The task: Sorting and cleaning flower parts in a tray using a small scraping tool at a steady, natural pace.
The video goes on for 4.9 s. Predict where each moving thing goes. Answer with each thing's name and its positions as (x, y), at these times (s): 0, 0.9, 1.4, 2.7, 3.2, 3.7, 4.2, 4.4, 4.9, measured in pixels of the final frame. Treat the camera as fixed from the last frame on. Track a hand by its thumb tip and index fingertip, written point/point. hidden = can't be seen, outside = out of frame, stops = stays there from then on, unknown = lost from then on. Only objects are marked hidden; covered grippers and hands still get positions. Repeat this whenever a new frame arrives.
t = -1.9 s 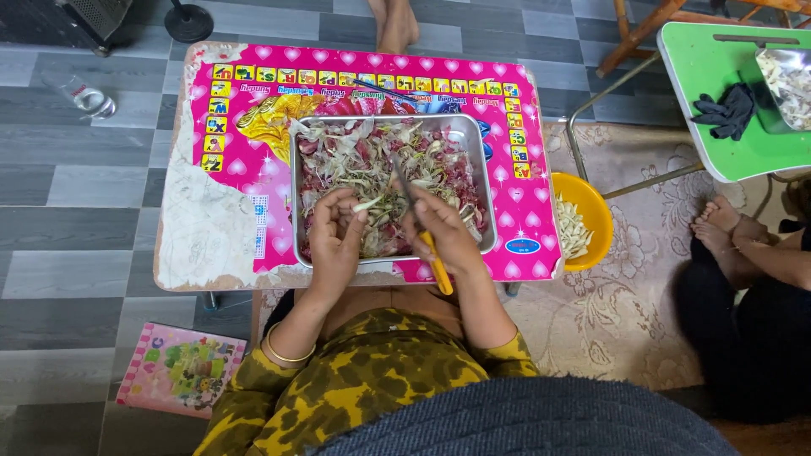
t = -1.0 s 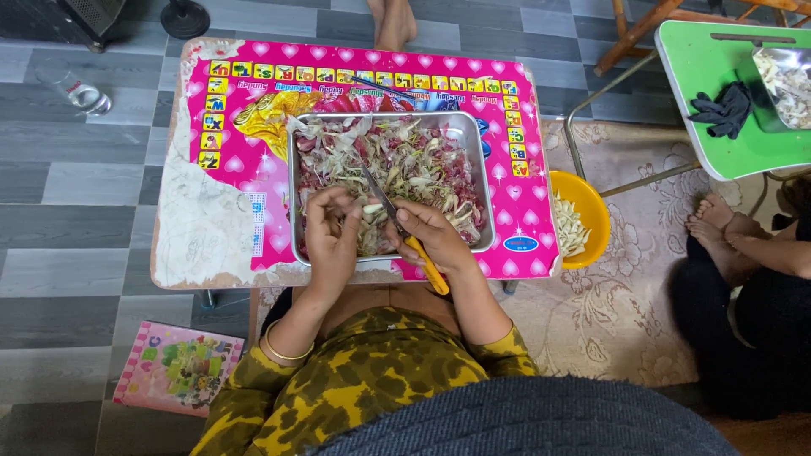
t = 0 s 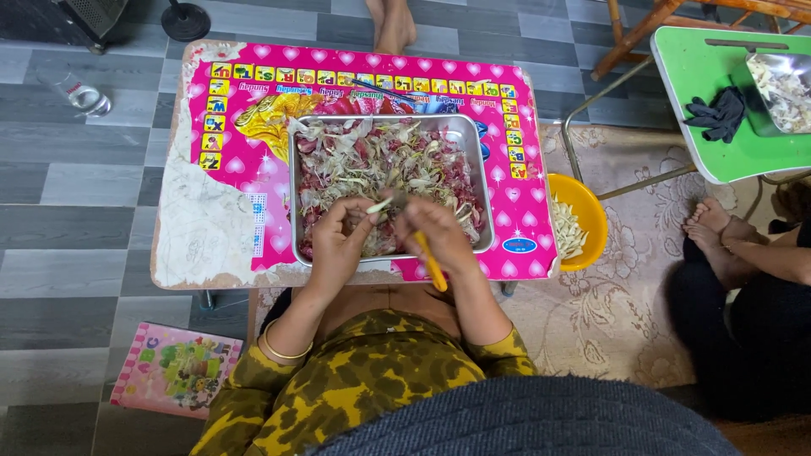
yellow-handled knife: (416, 232) (403, 238) (430, 247) (437, 224) (406, 246) (429, 225) (397, 238) (398, 238) (403, 232)
small white flower bud: (378, 206) (371, 216) (379, 210) (364, 201) (366, 203) (359, 202) (366, 205) (363, 205) (371, 209)
left hand: (375, 214)/(370, 204) (378, 217)/(373, 208) (377, 216)/(379, 202) (357, 210)/(358, 198) (364, 213)/(362, 202) (356, 209)/(355, 199) (365, 211)/(360, 200) (360, 213)/(357, 200) (347, 207)/(358, 209)
right hand: (418, 203)/(397, 200) (404, 226)/(387, 204) (440, 232)/(429, 197) (445, 202)/(434, 188) (398, 222)/(381, 193) (425, 204)/(410, 182) (394, 221)/(378, 193) (394, 222)/(379, 198) (403, 219)/(386, 197)

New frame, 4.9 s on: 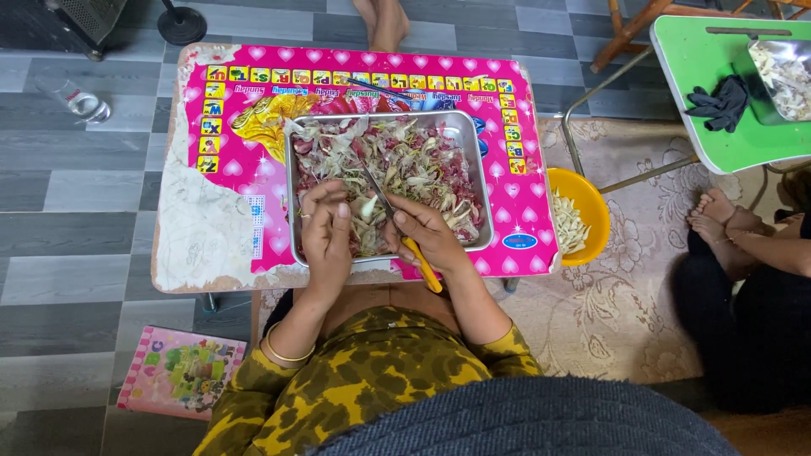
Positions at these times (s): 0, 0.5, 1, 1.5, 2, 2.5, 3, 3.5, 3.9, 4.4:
yellow-handled knife: (400, 229) (398, 227) (415, 221) (405, 230) (436, 225) (400, 241) (409, 240) (400, 246) (447, 223) (407, 239)
left hand: (342, 205)/(353, 207) (375, 216)/(361, 187) (360, 207)/(357, 196) (354, 207)/(350, 195) (360, 209)/(357, 201) (367, 212)/(361, 202) (368, 214)/(359, 198) (356, 210)/(369, 201) (345, 209)/(363, 199) (368, 216)/(367, 206)
right hand: (399, 216)/(383, 195) (398, 217)/(381, 194) (414, 200)/(397, 178) (404, 211)/(388, 185) (442, 197)/(425, 176) (392, 224)/(375, 203) (409, 217)/(393, 193) (389, 227)/(374, 190) (444, 202)/(435, 171) (405, 217)/(390, 195)

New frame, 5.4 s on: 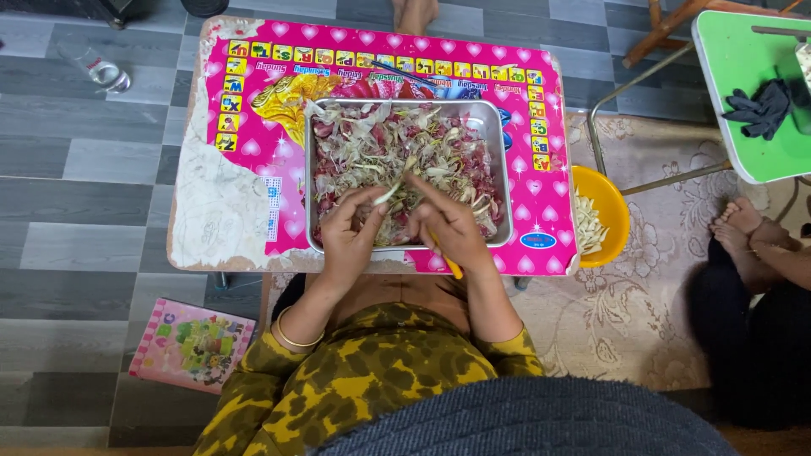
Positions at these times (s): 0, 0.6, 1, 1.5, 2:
yellow-handled knife: (430, 231) (400, 225) (403, 239) (407, 233) (453, 224)
small white flower bud: (385, 195) (374, 200) (375, 196) (374, 199) (370, 201)
right hand: (425, 210)/(412, 176) (395, 220)/(389, 183) (404, 214)/(394, 178) (406, 210)/(396, 176) (455, 214)/(445, 185)

